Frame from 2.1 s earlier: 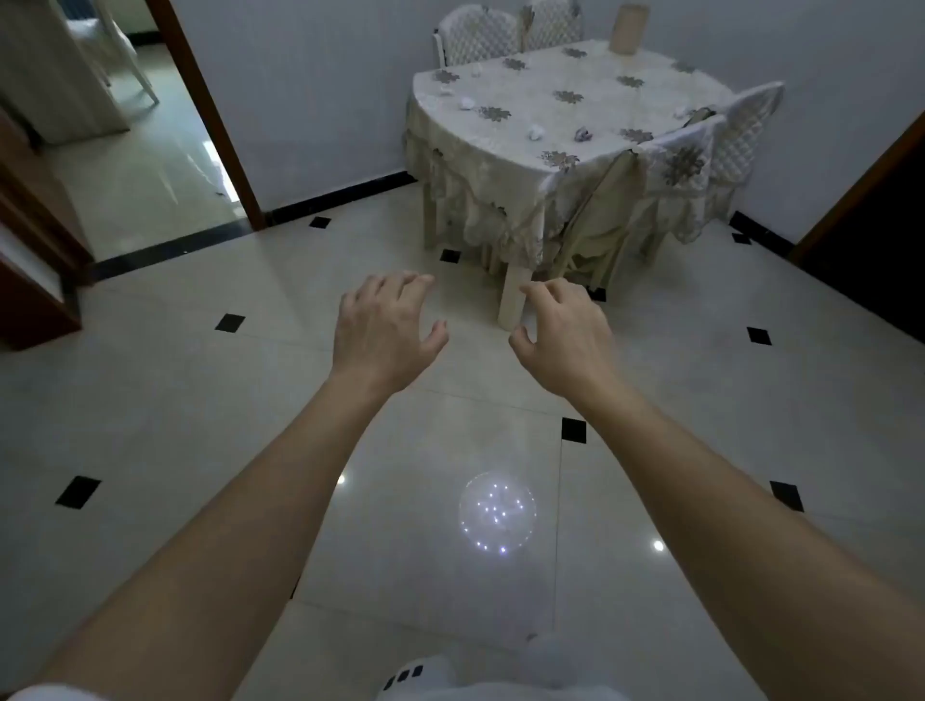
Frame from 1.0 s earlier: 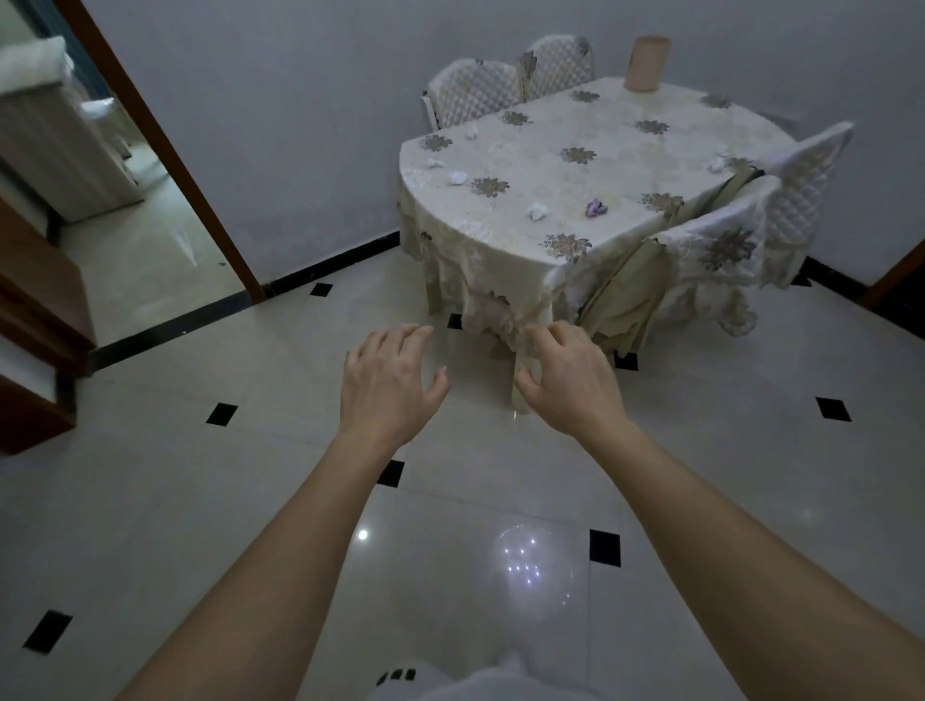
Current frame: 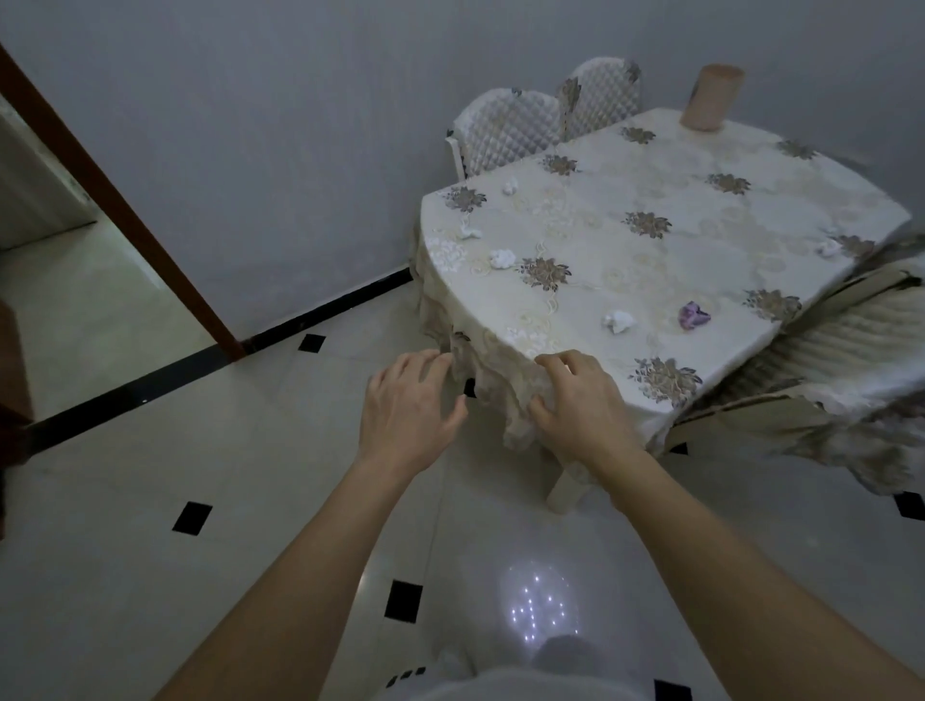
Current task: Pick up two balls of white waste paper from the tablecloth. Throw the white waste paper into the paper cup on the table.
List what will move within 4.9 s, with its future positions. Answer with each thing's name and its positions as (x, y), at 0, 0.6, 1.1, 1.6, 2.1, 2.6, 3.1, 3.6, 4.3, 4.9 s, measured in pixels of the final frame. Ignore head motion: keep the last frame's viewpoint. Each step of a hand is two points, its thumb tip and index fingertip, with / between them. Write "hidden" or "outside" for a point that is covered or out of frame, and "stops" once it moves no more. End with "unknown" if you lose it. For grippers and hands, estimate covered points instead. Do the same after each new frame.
crumpled white paper ball: (502, 259) (502, 259) (502, 259) (502, 259) (509, 260) (526, 239) (602, 162) (712, 180) (826, 326) outside
crumpled white paper ball: (619, 321) (619, 321) (619, 321) (619, 321) (615, 316) (617, 287) (680, 188) (792, 228) (882, 446) outside
left hand: (457, 399)/(443, 361) (492, 283)/(485, 260) (520, 252)/(512, 244) (512, 260)/(510, 241) (504, 268)/(505, 259) (530, 245)/(527, 243) (607, 167)/(605, 170) (715, 188)/(716, 189) (826, 339)/(826, 339) outside
right hand: (538, 399)/(543, 367) (555, 298)/(560, 279) (591, 276)/(597, 264) (609, 316)/(630, 313) (609, 316)/(623, 321) (611, 283)/(617, 296) (673, 189)/(678, 198) (776, 230)/(784, 236) (863, 438)/(860, 449) outside

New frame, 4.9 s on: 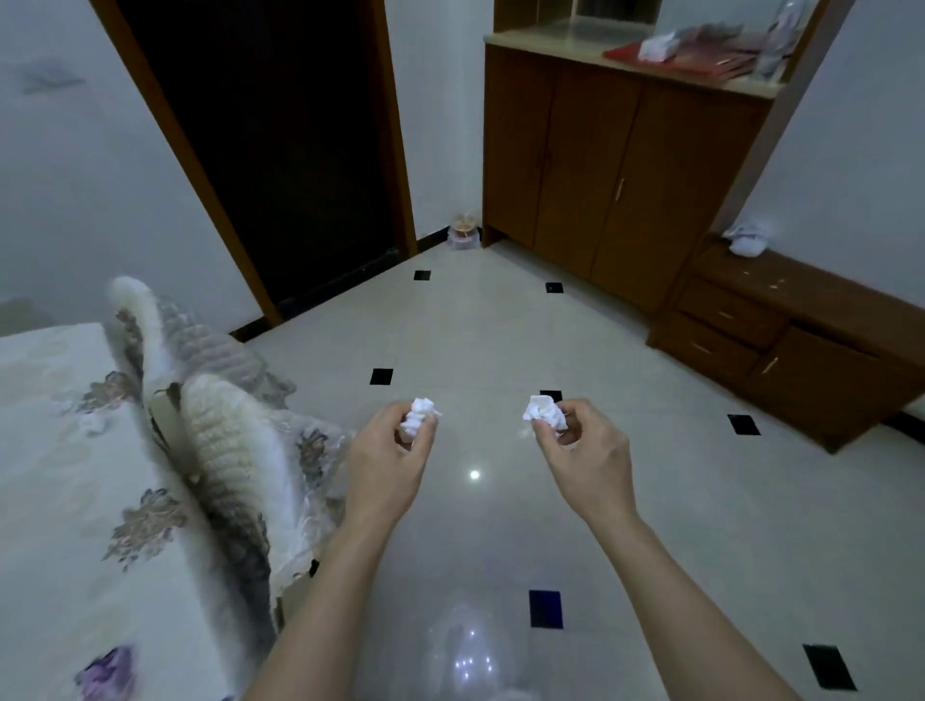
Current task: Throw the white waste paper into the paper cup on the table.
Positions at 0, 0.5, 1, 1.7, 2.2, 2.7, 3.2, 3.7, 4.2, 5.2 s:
crumpled white paper ball: (418, 416) (405, 333) (327, 235) (272, 179) (209, 168) (87, 179) outside outside outside outside
crumpled white paper ball: (543, 412) (500, 329) (402, 227) (336, 166) (267, 152) (145, 163) (25, 185) outside outside outside
left hand: (430, 419)/(427, 424) (416, 334)/(417, 333) (334, 231)/(334, 233) (278, 172)/(277, 179) (216, 162)/(215, 167) (92, 173)/(94, 177) outside outside outside outside
right hand: (542, 423)/(552, 430) (498, 334)/(506, 336) (398, 227)/(406, 231) (334, 164)/(339, 165) (268, 150)/(271, 150) (144, 159)/(149, 160) (27, 183)/(34, 184) outside outside outside

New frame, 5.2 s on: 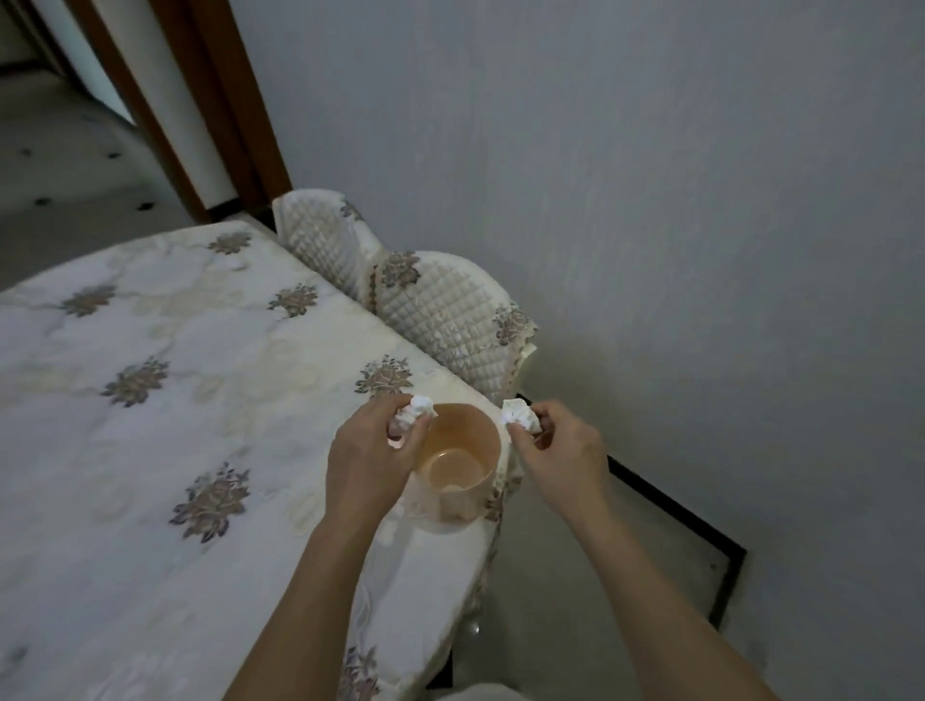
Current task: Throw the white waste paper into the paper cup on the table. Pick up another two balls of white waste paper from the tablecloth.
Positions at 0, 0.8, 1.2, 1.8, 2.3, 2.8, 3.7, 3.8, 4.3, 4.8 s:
crumpled white paper ball: (413, 413) (437, 466) (437, 466) hidden hidden hidden hidden hidden hidden hidden
crumpled white paper ball: (520, 416) (469, 459) (469, 459) hidden hidden hidden hidden hidden hidden hidden
left hand: (424, 417)/(416, 408) (434, 410)/(408, 382) (432, 389)/(407, 359) (162, 601)/(109, 583) outside unknown
right hand: (512, 426)/(523, 426) (472, 410)/(476, 381) (490, 376)/(490, 346) (269, 514)/(250, 473) outside unknown

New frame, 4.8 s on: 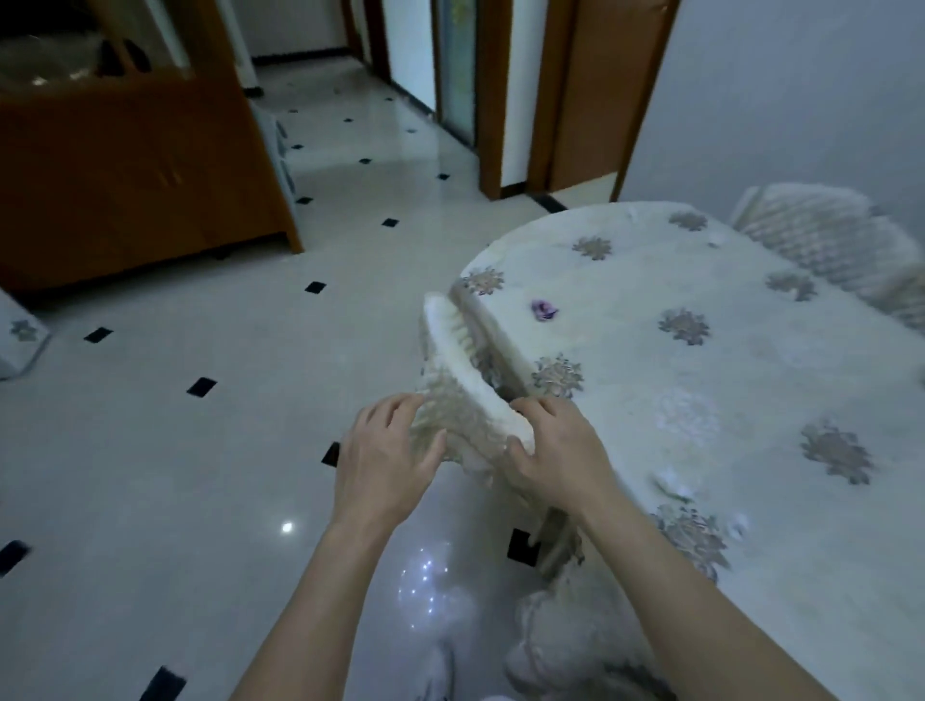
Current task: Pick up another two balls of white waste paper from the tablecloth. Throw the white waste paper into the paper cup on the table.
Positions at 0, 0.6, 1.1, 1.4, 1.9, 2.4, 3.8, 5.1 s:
pointed white paper wad: (672, 483) (672, 483) (672, 483) (672, 483) (688, 494) (713, 464) outside hidden
small white paper wad: (737, 525) (737, 525) (737, 525) (737, 525) (743, 531) (776, 512) outside hidden
left hand: (437, 435)/(419, 408) (622, 411)/(621, 387) (697, 450)/(700, 426) (685, 472)/(691, 452) (683, 494)/(686, 479) (721, 461)/(715, 459) outside unknown
right hand: (516, 441)/(516, 415) (714, 486)/(732, 465) (806, 546)/(822, 531) (764, 532)/(781, 512) (734, 539)/(748, 523) (775, 506)/(771, 515) outside unknown

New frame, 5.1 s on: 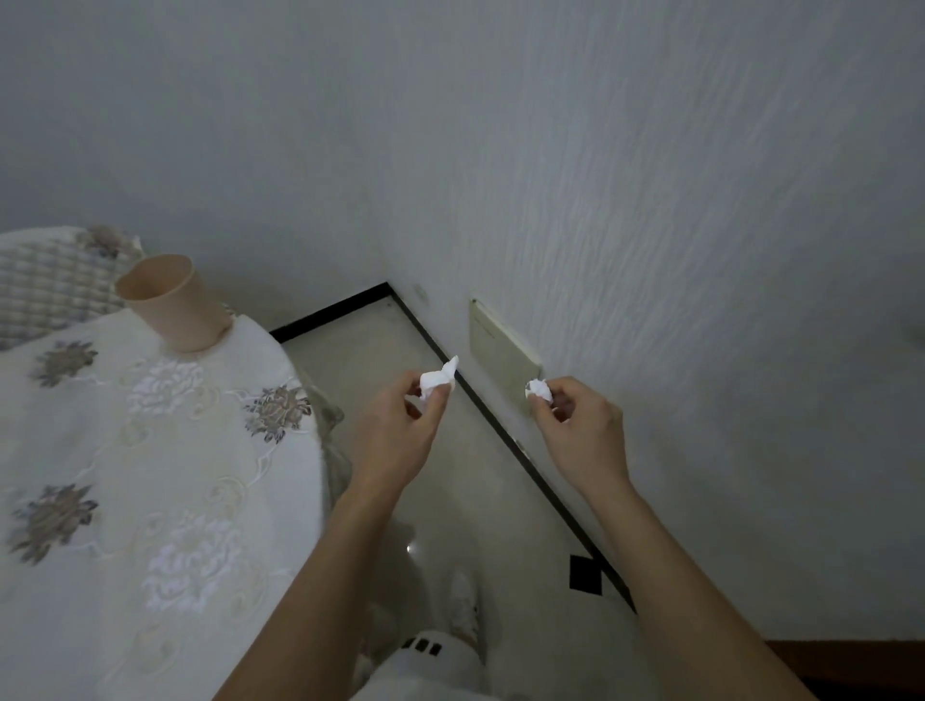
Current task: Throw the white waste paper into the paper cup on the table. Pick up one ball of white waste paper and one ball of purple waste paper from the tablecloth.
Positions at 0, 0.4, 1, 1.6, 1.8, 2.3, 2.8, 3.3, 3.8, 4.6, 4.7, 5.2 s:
pointed white paper wad: (438, 377) (411, 292) (322, 198) (218, 160) (187, 174) (122, 228) (155, 255) (155, 255) hidden hidden hidden hidden
small white paper wad: (538, 390) (477, 294) (379, 200) (263, 165) (225, 178) (140, 210) hidden hidden hidden hidden hidden hidden
left hand: (442, 383)/(435, 386) (412, 297)/(408, 303) (324, 200)/(320, 207) (223, 163)/(218, 171) (193, 181)/(193, 186) (134, 235)/(126, 248) (147, 263)/(102, 259) (100, 238)/(65, 245) (45, 265)/outside (272, 394)/(271, 441) (317, 412)/(324, 463) outside
right hand: (533, 391)/(535, 402) (474, 295)/(477, 305) (377, 201)/(381, 209) (261, 166)/(271, 172) (222, 179)/(235, 186) (141, 211)/(150, 216) (140, 240)/(115, 239) (104, 211)/(85, 211) (66, 239)/(33, 240) (208, 414)/(173, 444) (246, 435)/(215, 469) outside

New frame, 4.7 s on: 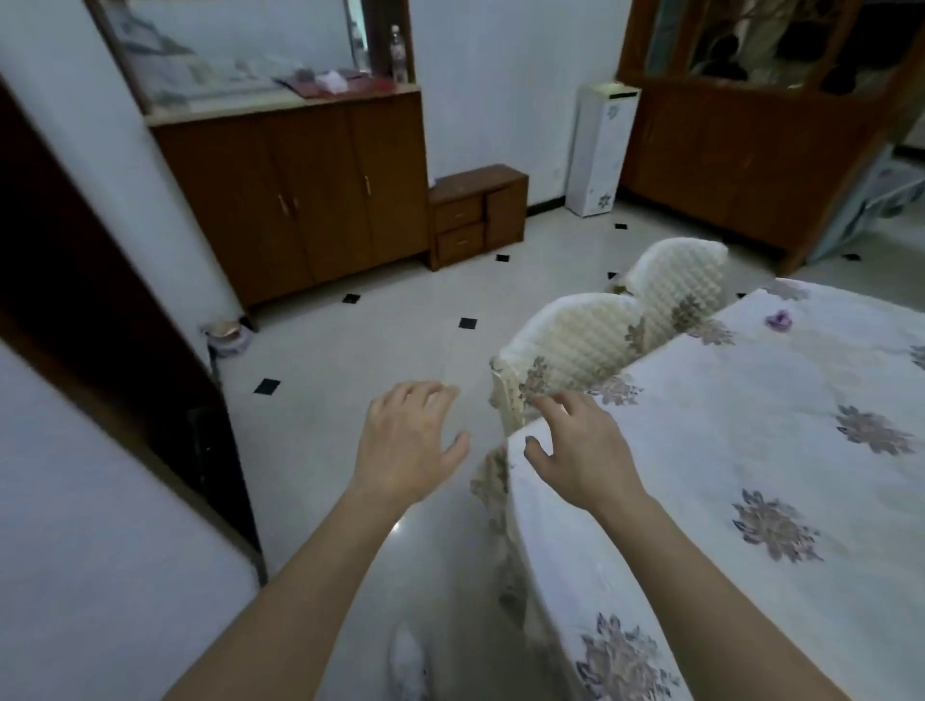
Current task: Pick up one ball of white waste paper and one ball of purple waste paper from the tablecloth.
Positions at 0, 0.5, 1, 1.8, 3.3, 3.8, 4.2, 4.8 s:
left hand: (463, 432)/(449, 399) (351, 311)/(346, 292) (346, 263)/(340, 247) (469, 185)/(468, 175) (681, 160)/(690, 159) (780, 166)/(793, 169) (843, 201)/(862, 207) (844, 257)/(863, 267)
right hand: (534, 446)/(539, 412) (411, 324)/(416, 302) (400, 282)/(405, 267) (515, 205)/(522, 196) (702, 179)/(716, 180) (792, 186)/(809, 192) (841, 220)/(861, 227) (801, 259)/(808, 271)

